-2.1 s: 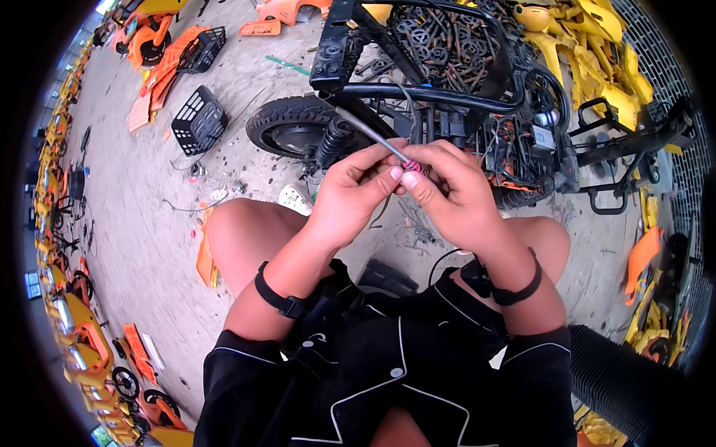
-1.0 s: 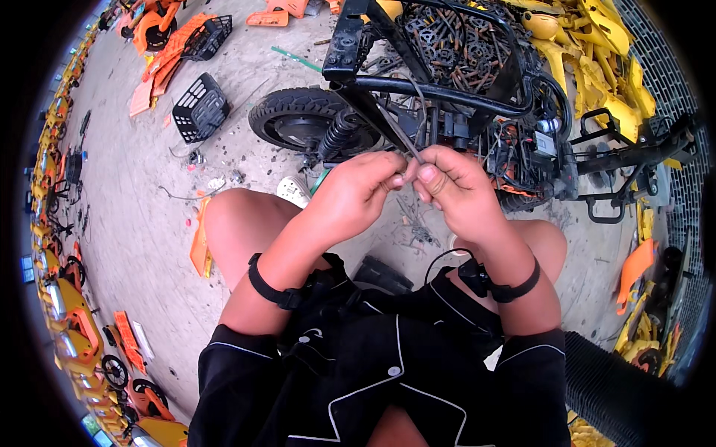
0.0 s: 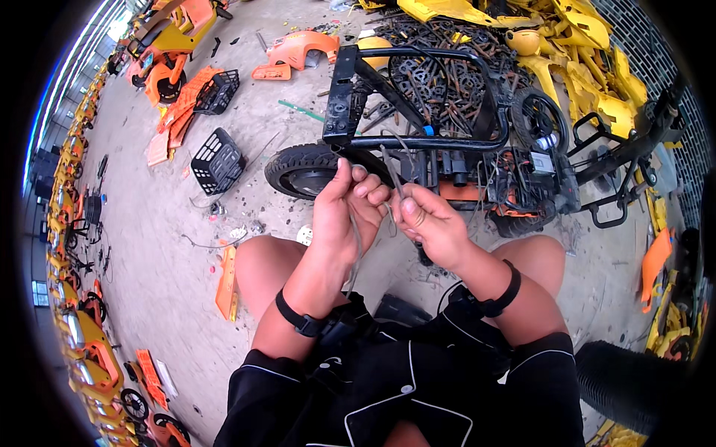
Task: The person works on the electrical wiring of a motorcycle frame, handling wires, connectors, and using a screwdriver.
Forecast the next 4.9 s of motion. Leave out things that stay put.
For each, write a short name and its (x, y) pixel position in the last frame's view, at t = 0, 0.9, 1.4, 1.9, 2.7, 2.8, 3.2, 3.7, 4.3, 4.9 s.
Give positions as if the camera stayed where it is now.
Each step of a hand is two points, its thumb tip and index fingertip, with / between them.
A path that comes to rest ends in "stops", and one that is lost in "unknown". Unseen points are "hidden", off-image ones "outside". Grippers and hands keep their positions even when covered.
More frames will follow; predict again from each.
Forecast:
flathead screwdriver with black handle: (403, 198) (363, 254) (374, 276) (432, 299) (532, 300) (547, 276) (521, 176) (442, 134) (432, 146) (484, 146)
grey cable with pink inner wire: (375, 199) (324, 207) (277, 192) (276, 190) (280, 177) (282, 181) (331, 185) (386, 207) (371, 208) (377, 216)
left hand: (338, 159)/(354, 178) (291, 150)/(293, 159) (224, 128)/(220, 132) (179, 110)/(179, 106) (136, 142)/(135, 138) (151, 130)/(149, 131) (198, 142)/(201, 157) (335, 216)/(310, 207) (390, 221)/(398, 215) (373, 217)/(375, 224)
right hand: (405, 199)/(401, 221) (363, 260)/(366, 254) (376, 285)/(378, 276) (432, 305)/(436, 300) (538, 302)/(530, 298) (550, 287)/(535, 287) (537, 197)/(520, 197) (449, 148)/(423, 168) (435, 153)/(423, 152) (491, 139)/(479, 141)

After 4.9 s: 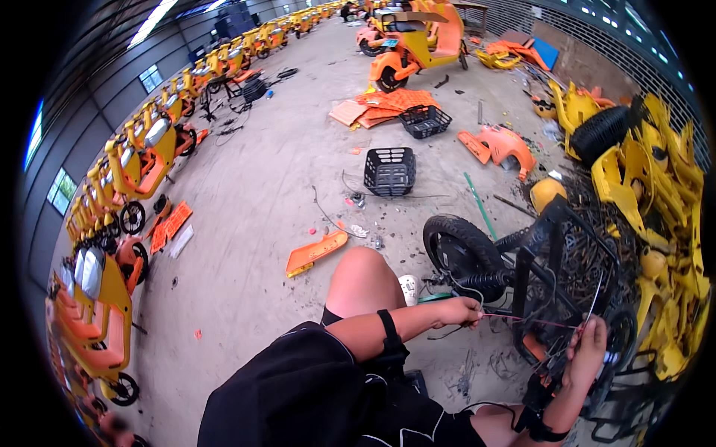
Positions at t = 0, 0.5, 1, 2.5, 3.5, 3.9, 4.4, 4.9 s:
flathead screwdriver with black handle: (587, 321) (596, 328) (600, 326) (588, 317) (583, 320) (566, 320) (563, 325) (552, 321)
left hand: (482, 313)/(478, 318) (486, 304)/(479, 309) (487, 304)/(482, 309) (486, 299)/(483, 303) (487, 297)/(484, 302) (482, 300)/(482, 304) (482, 304)/(483, 289) (474, 300)/(476, 290)
right hand: (594, 319)/(587, 316) (590, 327)/(590, 317) (600, 329)/(599, 321) (588, 324)/(586, 318) (581, 324)/(583, 315) (570, 324)/(567, 317) (557, 329)/(561, 327) (555, 327)/(554, 325)

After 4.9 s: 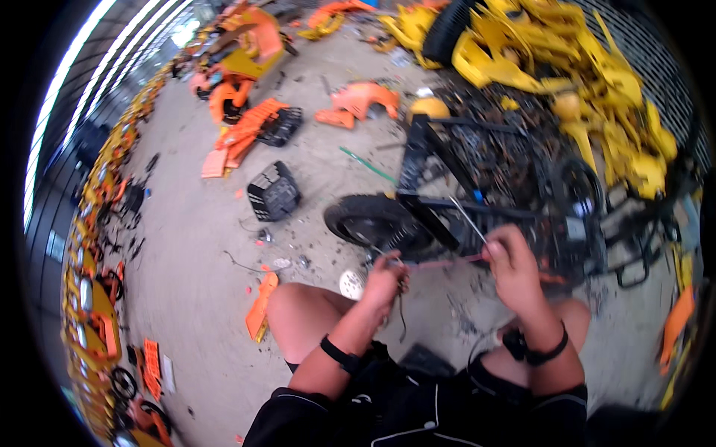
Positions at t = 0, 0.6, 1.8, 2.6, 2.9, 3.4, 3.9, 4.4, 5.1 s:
flathead screwdriver with black handle: (484, 240) (478, 250) (474, 252) (479, 256) (479, 248) (461, 258) (455, 254) (452, 258) (459, 260)
grey cable with pink inner wire: (414, 266) (416, 267) (419, 273) (427, 272) (431, 270) (421, 275) (423, 272) (422, 272) (433, 275)
left hand: (402, 265)/(399, 253) (397, 265)/(396, 252) (403, 269)/(406, 259) (418, 266)/(424, 258) (422, 266)/(427, 258) (412, 269)/(418, 262) (411, 268)/(419, 263) (410, 267)/(418, 262) (425, 268)/(432, 264)
right hand: (492, 244)/(490, 243) (487, 258)/(489, 247) (473, 261)/(471, 250) (472, 270)/(475, 255) (477, 257)/(480, 242) (455, 272)/(455, 256) (458, 263)/(454, 253) (460, 264)/(456, 256) (467, 258)/(461, 258)

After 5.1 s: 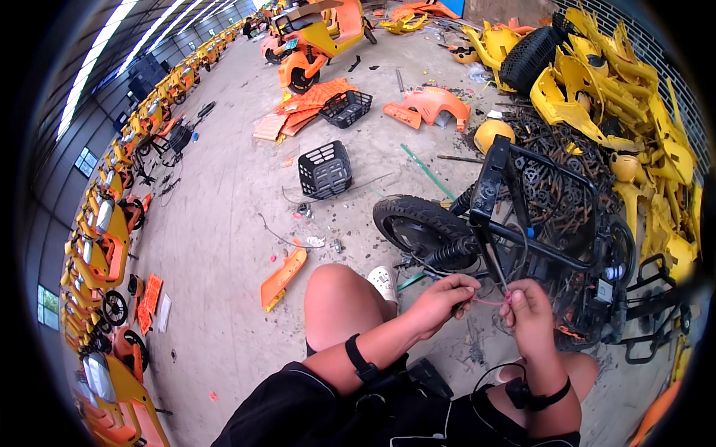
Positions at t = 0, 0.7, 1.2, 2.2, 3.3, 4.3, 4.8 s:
flathead screwdriver with black handle: (506, 291) (513, 316) (476, 318) (475, 300) (463, 295) (464, 299) (480, 298)
grey cable with pink inner wire: (475, 298) (484, 318) (447, 291) (468, 307) (444, 298) (442, 318) (458, 299)
left hand: (470, 290)/(477, 287) (478, 315)/(490, 307) (475, 318)/(489, 305) (474, 292)/(479, 291) (438, 272)/(463, 275) (458, 286)/(467, 289) (450, 274)/(458, 274)
right hand: (514, 291)/(508, 289) (515, 317)/(510, 315) (487, 311)/(480, 304) (482, 319)/(481, 308) (470, 312)/(474, 307) (466, 307)/(467, 304) (469, 299)/(474, 294)

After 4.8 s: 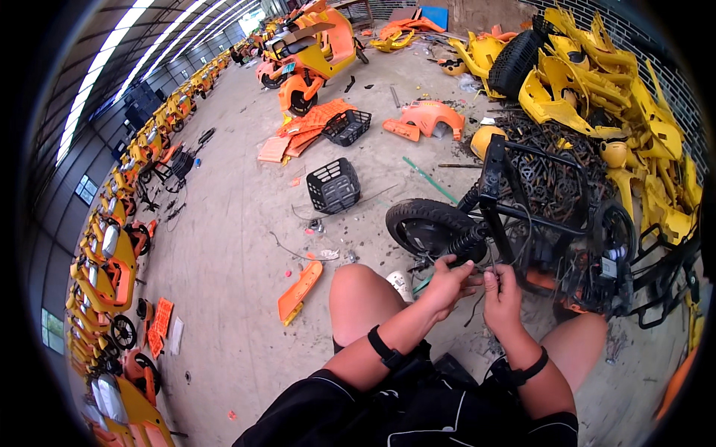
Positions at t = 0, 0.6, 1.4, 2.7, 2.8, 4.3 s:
flathead screwdriver with black handle: (496, 274) (477, 274) (474, 293) (475, 281) (474, 281) (472, 311)
grey cable with pink inner wire: (477, 279) (464, 261) (469, 269) (468, 261) (467, 261) (446, 257)
left hand: (466, 259)/(472, 260) (461, 245)/(473, 247) (468, 241)/(476, 249) (470, 226)/(476, 233) (468, 226)/(474, 232) (428, 204)/(432, 204)
right hand: (487, 275)/(490, 272) (475, 276)/(477, 269) (460, 296)/(474, 294) (466, 275)/(477, 285) (464, 275)/(475, 284) (455, 309)/(466, 315)

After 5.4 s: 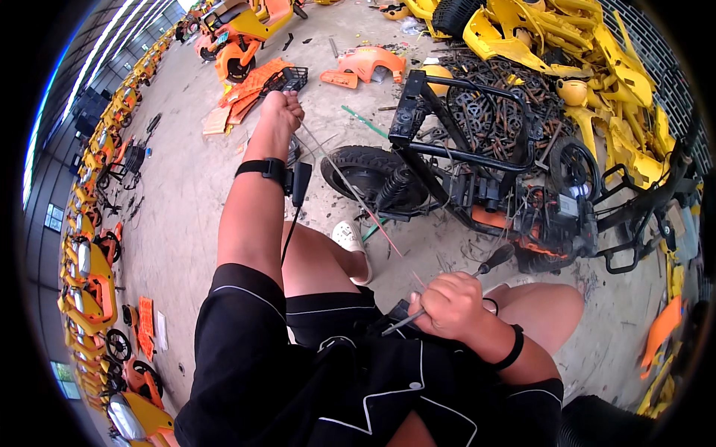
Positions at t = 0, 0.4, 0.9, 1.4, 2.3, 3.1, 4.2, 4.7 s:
flathead screwdriver with black handle: (439, 302) (475, 327) (535, 355) (546, 323) (440, 203) (436, 215) (425, 209) (418, 209)
grey cable with pink inner wire: (347, 183) (347, 204) (323, 231) (354, 202) (403, 201) (412, 210) (414, 207) (417, 213)
left hand: (288, 95)/(294, 92) (253, 97)/(255, 97) (189, 131)/(190, 127) (231, 110)/(233, 108) (394, 206)/(397, 184) (436, 243)/(441, 225) (409, 203)/(405, 203) (411, 207)/(419, 202)
right hand: (417, 296)/(439, 308) (449, 331)/(469, 338) (521, 350)/(538, 362) (530, 316)/(550, 328) (425, 208)/(443, 217) (428, 216)/(439, 208) (434, 223)/(437, 213) (431, 222)/(424, 217)

